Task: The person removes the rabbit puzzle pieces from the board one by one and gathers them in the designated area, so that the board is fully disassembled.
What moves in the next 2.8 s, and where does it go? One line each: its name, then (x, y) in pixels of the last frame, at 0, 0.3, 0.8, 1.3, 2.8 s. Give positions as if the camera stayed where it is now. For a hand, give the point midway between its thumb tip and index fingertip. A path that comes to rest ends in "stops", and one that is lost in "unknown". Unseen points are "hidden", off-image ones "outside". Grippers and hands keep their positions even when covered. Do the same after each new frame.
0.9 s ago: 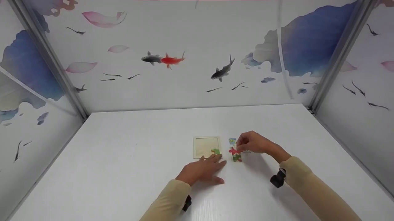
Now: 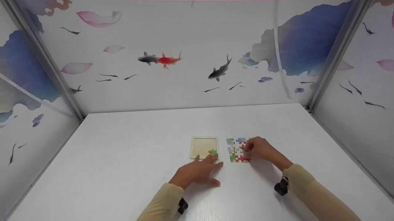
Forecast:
green corner puzzle piece: (212, 152) (212, 152) (213, 153) (213, 152) (257, 159)
left hand: (224, 173) (210, 166) (201, 165) (200, 167) (199, 168)
right hand: (246, 154) (231, 148) (215, 150) (215, 152) (259, 155)

